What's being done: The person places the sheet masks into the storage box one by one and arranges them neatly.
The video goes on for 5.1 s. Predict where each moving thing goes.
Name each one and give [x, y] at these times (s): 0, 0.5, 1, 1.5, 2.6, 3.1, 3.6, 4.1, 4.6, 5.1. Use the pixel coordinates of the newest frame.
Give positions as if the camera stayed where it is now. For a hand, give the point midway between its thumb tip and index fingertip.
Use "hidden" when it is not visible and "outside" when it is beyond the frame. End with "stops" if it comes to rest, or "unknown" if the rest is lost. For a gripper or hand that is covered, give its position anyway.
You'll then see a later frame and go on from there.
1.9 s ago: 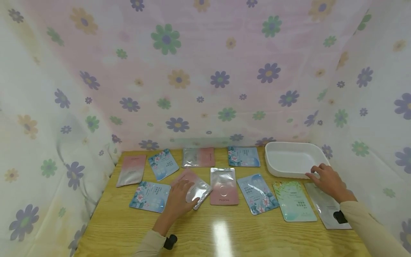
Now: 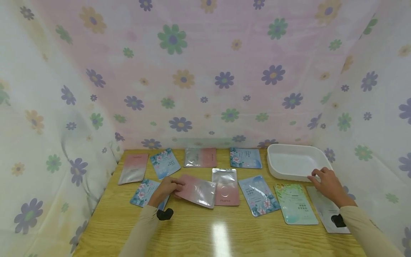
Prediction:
pink and silver sheet mask packet: [196, 191] [198, 193] [199, 191] [206, 188] [239, 164] [253, 155] [267, 149] [278, 149] [288, 156] [286, 162]
left hand: [187, 187] [187, 189] [187, 187] [193, 183] [226, 161] [240, 152] [254, 147] [265, 148] [278, 152] [283, 157]

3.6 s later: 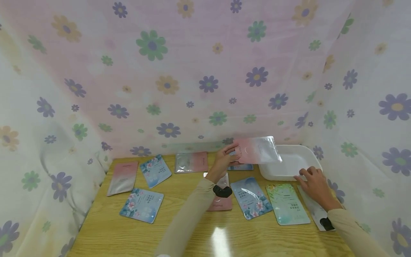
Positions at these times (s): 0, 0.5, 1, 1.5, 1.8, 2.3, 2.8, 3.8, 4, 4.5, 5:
pink and silver sheet mask packet: [256, 151] [267, 150] [277, 156] [276, 162] [278, 164] [282, 168] stops
left hand: [243, 150] [254, 149] [267, 153] [272, 157] [272, 161] [274, 165] [267, 169] [203, 183] [191, 181] [172, 182] [154, 186]

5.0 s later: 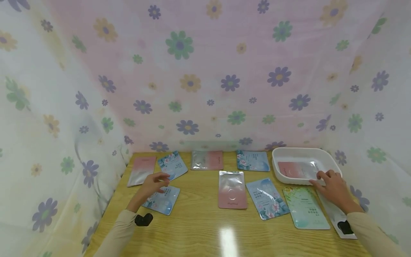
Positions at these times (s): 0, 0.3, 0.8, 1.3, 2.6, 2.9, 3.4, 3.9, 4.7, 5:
blue floral sheet mask packet: [161, 198] [161, 198] [161, 198] [160, 197] [165, 204] [168, 205] [173, 200] [180, 194] [196, 185] [202, 181]
left hand: [173, 180] [163, 182] [154, 186] [154, 191] [156, 200] [157, 201] [161, 197] [168, 191] [184, 182] [188, 179]

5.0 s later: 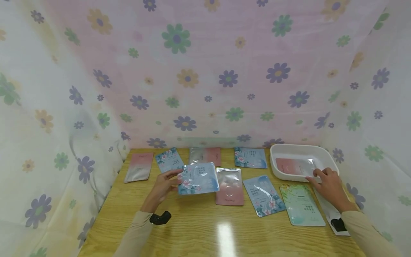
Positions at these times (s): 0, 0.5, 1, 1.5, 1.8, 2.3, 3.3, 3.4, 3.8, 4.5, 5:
blue floral sheet mask packet: [198, 178] [205, 175] [212, 175] [223, 172] [228, 170] [239, 166] [271, 158] [274, 158] [283, 155] [288, 160] [296, 164]
left hand: [185, 176] [193, 172] [200, 170] [210, 167] [216, 165] [227, 160] [258, 153] [261, 152] [271, 149] [282, 151] [285, 156]

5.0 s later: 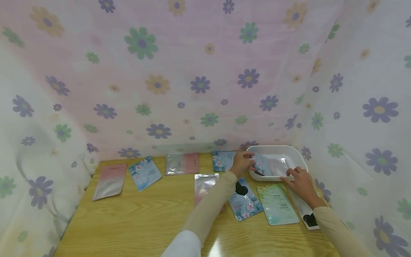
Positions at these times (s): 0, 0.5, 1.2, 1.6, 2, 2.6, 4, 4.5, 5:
left hand: [259, 158] [255, 159] [266, 164] [268, 166] [267, 165] [251, 171] [214, 181] [208, 181] [204, 184]

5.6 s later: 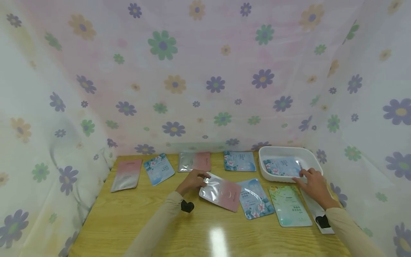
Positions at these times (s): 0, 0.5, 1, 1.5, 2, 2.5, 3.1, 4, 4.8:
pink and silver sheet mask packet: [220, 191] [222, 185] [226, 180] [229, 177] [236, 177] [249, 173] [258, 165] [270, 158] [278, 157]
left hand: [213, 182] [212, 179] [213, 176] [216, 173] [223, 172] [234, 168] [243, 161] [257, 155] [268, 154]

